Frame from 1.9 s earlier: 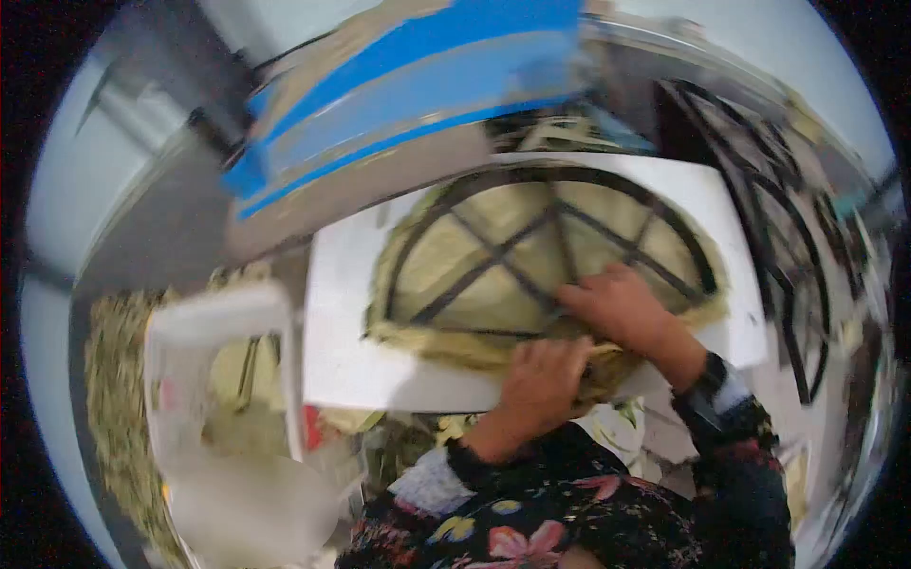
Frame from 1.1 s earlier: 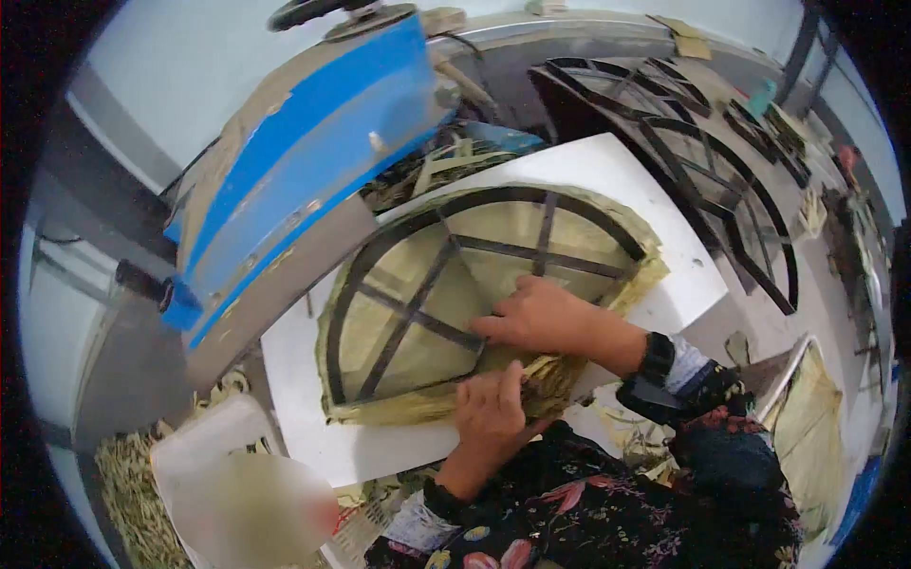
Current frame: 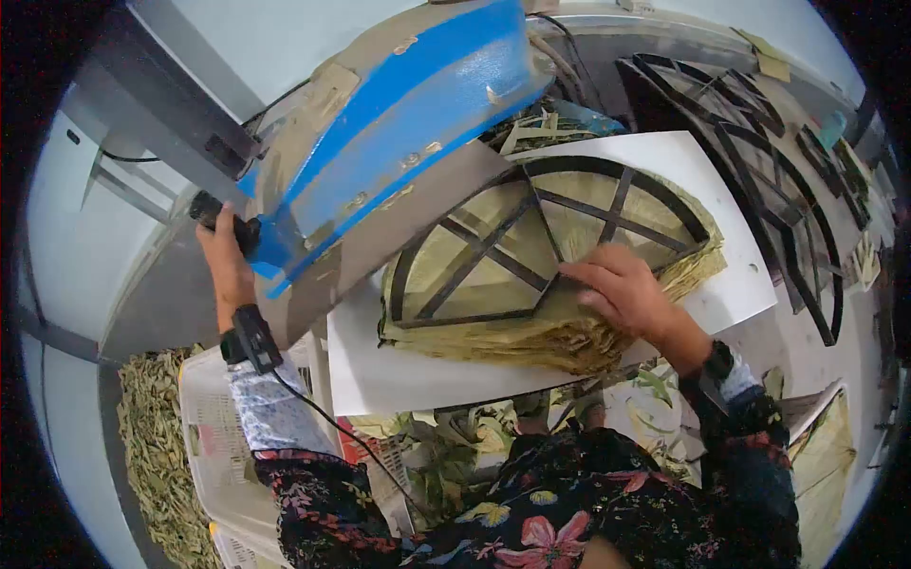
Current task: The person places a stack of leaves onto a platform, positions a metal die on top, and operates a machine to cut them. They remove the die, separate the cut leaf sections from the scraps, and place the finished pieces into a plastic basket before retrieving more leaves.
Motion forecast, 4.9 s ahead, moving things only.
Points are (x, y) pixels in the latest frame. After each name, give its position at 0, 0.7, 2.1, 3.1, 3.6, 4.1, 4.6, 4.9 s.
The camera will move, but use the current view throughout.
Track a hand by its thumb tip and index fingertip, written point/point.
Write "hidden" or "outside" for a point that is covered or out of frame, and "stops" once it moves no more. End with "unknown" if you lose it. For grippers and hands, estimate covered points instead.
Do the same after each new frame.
blue swing arm of the cutting press: (384, 142) (428, 207) (481, 194) (486, 185) (531, 189) (578, 166) (590, 166) (592, 156)
fan-shaped metal die with crossed braces: (544, 242) (428, 292) stops
stack of dried leaves: (541, 277) (660, 262) (419, 309) stops
left hand: (228, 202)/(221, 204) (371, 280)/(324, 263) (254, 265)/(289, 235) (262, 279)/(310, 244) (493, 251)/(492, 187) (689, 256)/(659, 204) (669, 253)/(660, 214) (650, 239)/(640, 199)
right hand: (577, 313)/(568, 266) (593, 360)/(590, 324) (641, 233)/(615, 263) (719, 213)/(666, 246) (809, 163)/(781, 182) (805, 150)/(793, 164) (794, 151)/(781, 165) (804, 148)/(792, 163)

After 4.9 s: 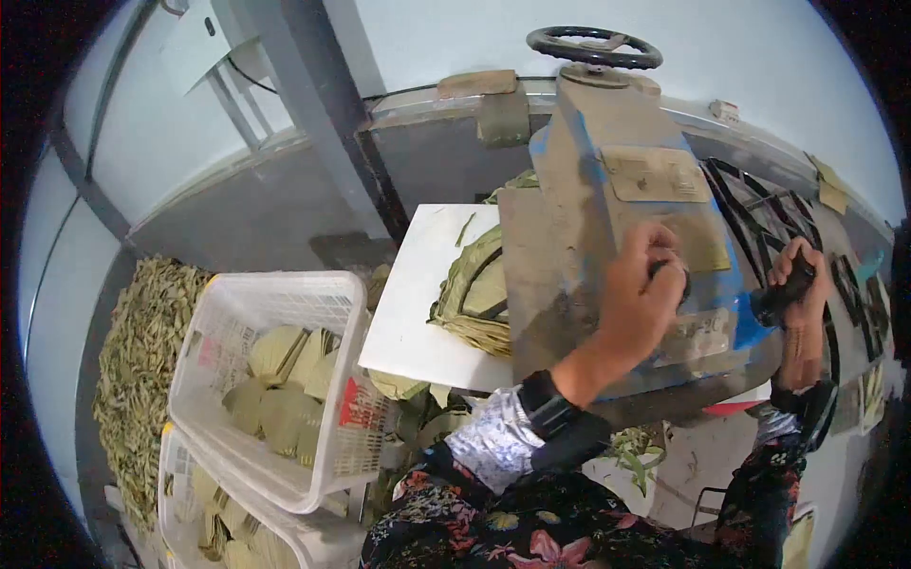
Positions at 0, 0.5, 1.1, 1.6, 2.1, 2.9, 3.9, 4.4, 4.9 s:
blue swing arm of the cutting press: (648, 235) (520, 233) (485, 136) stops
fan-shaped metal die with crossed braces: (487, 284) (487, 284) (487, 284) (487, 284) (602, 281) (589, 313) (841, 333) (806, 298) (821, 269)
stack of dried leaves: (473, 296) (473, 296) (583, 317) (527, 373) hidden hidden hidden hidden hidden
fan-shaped stack of cut leaves: hidden hidden hidden (679, 272) (649, 279) (639, 336) (673, 324) (665, 319) (617, 292)
fan-shaped stack of cut leaves: hidden hidden hidden (577, 275) (577, 275) (516, 319) (443, 342) stops
left hand: (668, 265)/(667, 239) (406, 248)/(356, 206) (571, 371)/(594, 341) (487, 439)/(501, 403) (523, 463)/(520, 449) (538, 324)/(574, 315) (632, 399)/(651, 365) (645, 387)/(653, 362) (592, 349)/(577, 329)
right hand: (807, 245)/(795, 257) (658, 282)/(674, 246) (699, 284)/(719, 281) (649, 378)/(643, 347) (633, 293)/(635, 271) (626, 327)/(632, 320) (848, 379)/(849, 378) (852, 341)/(857, 333) (772, 242)/(770, 221)

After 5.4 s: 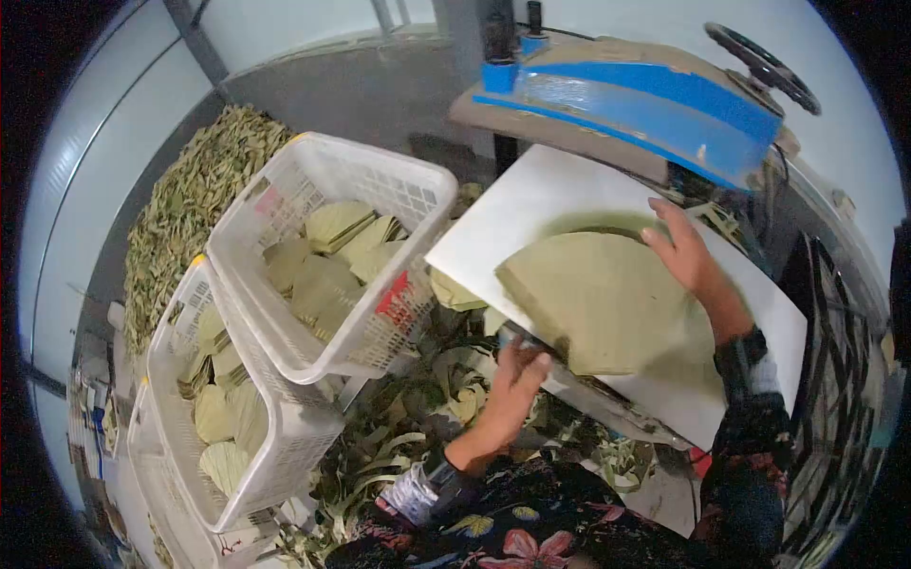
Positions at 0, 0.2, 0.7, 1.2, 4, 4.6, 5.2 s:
fan-shaped stack of cut leaves: (598, 296) (592, 300) (512, 326) (161, 386) hidden hidden hidden
fan-shaped stack of cut leaves: (587, 310) (600, 310) (546, 323) (245, 384) hidden hidden hidden
left hand: (544, 356)/(526, 335) (555, 359)/(556, 347) (473, 360)/(457, 339) (167, 409)/(164, 398) unknown
right hand: (647, 232)/(656, 203) (624, 240)/(625, 231) (571, 288)/(571, 263) (399, 364)/(406, 362) unknown

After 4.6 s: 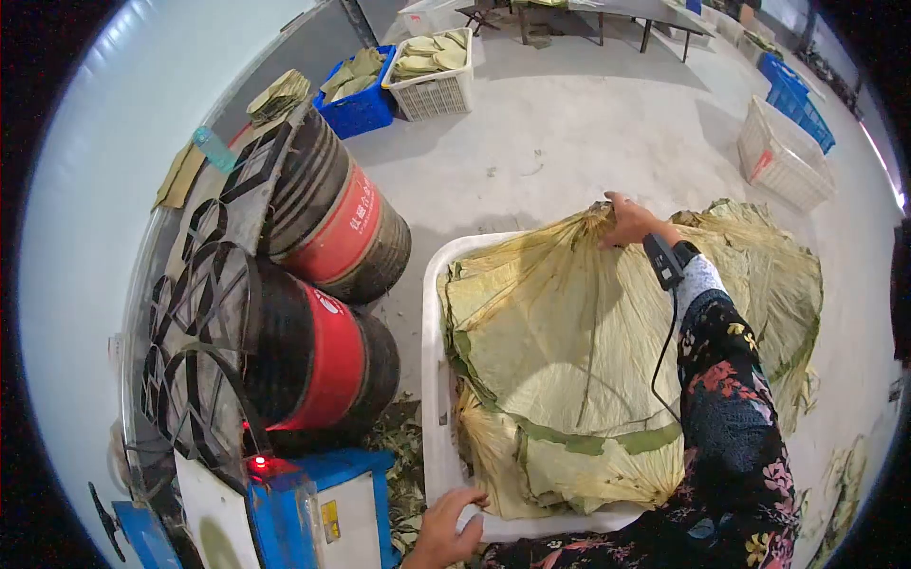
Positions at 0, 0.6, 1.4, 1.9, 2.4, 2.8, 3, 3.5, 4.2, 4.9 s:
stack of large green-edged dried leaves: (562, 327) (491, 467) (257, 540) (394, 482) (446, 514) (157, 481) (153, 519) outside (199, 559) (202, 559)
left hand: (478, 519)/(480, 492) outside/(476, 552) outside outside outside unknown
right hand: (604, 245)/(608, 196) outside outside outside outside outside outside/(218, 556) outside/(192, 548) (205, 561)/(193, 537) (204, 560)/(191, 537)

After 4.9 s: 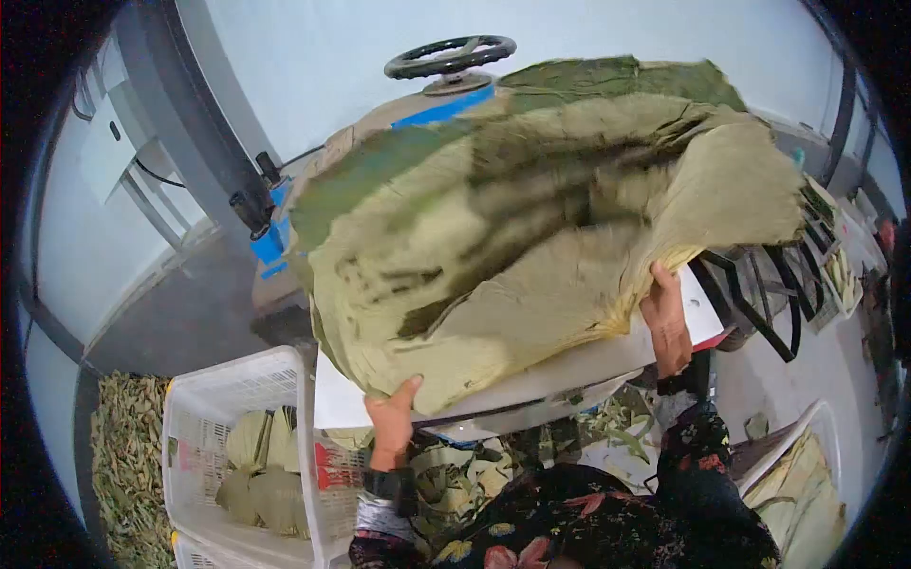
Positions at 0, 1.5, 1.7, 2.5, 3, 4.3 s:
large fan-shaped metal die: (754, 296) (754, 296) (754, 296) (637, 224) (467, 302) (531, 279)
stack of large green-edged dried leaves: (534, 235) (527, 299) (526, 298) (473, 316) (441, 331) (537, 286)
left hand: (416, 383)/(397, 359) (532, 422)/(526, 370) (526, 419)/(527, 370) (513, 403)/(524, 378) (511, 409)/(521, 371) (559, 368)/(562, 327)
right hand: (656, 269)/(655, 245) (604, 327)/(611, 311) (688, 299)/(701, 286) (711, 259)/(710, 242) (529, 287)/(530, 275) (650, 277)/(650, 265)

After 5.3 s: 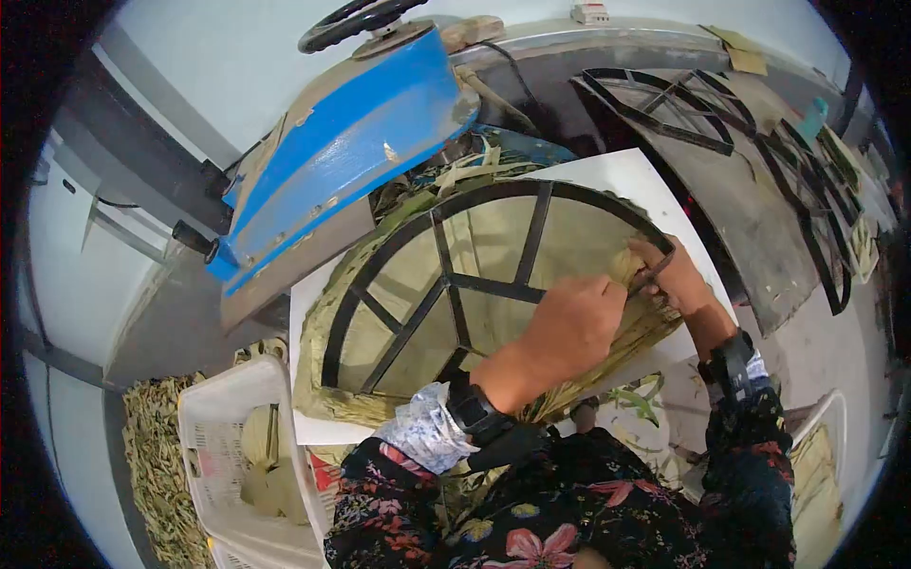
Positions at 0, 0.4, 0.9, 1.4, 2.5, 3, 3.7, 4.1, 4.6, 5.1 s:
stack of large green-edged dried leaves: (470, 306) (478, 305) (505, 314) (429, 347) (415, 392) (404, 401) (403, 394) (403, 388) stops
left hand: (615, 315)/(611, 304) (613, 312)/(609, 303) (613, 328)/(616, 296) (472, 474)/(487, 464) (468, 455)/(482, 439) (460, 448)/(474, 436) (450, 460)/(444, 435) (452, 463)/(451, 436) (453, 453)/(461, 438) (462, 434)/(476, 432)
right hand: (639, 249)/(632, 248) (666, 270)/(657, 273) (691, 282)/(685, 283) (483, 449)/(467, 415) (483, 442)/(490, 416) (475, 411)/(486, 392) (476, 396)/(481, 376) (490, 444)/(480, 409) (486, 417)/(479, 394) (471, 416)/(463, 406)

